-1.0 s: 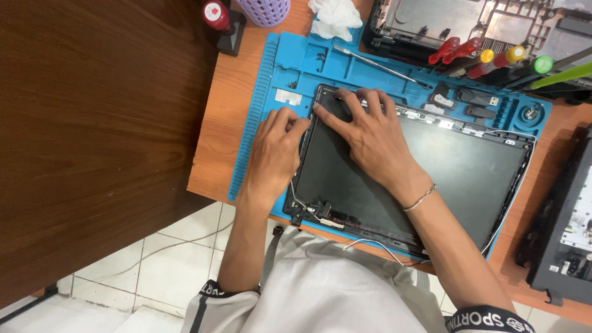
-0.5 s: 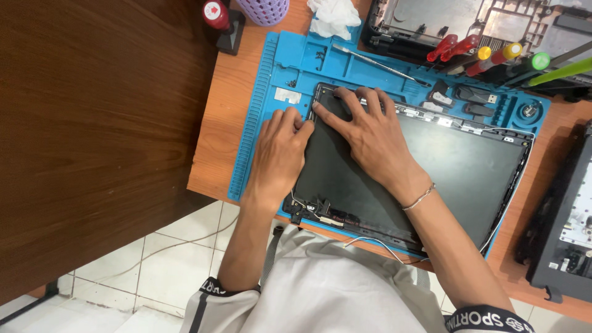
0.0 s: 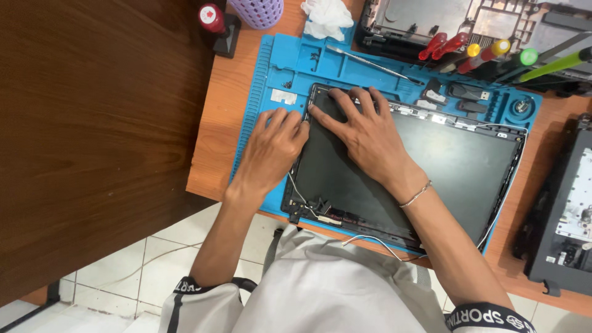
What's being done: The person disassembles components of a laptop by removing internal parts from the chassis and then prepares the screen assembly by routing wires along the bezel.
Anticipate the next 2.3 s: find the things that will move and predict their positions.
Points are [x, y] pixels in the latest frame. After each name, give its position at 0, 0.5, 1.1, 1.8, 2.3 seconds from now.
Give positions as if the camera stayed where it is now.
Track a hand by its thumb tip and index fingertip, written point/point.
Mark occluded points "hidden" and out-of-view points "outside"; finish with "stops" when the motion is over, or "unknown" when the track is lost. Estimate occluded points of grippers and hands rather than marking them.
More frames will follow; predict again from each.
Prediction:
thin white antenna wire: [290, 174] [287, 178] [292, 174] [294, 187] [296, 186]
left hand: [296, 138]/[302, 126] [283, 148]/[297, 131] [290, 146]/[303, 133] [285, 162]/[301, 142] [289, 162]/[301, 147]
right hand: [349, 132]/[312, 105] [352, 139]/[314, 112] [343, 143]/[312, 122] [343, 150]/[310, 127] [343, 155]/[309, 133]

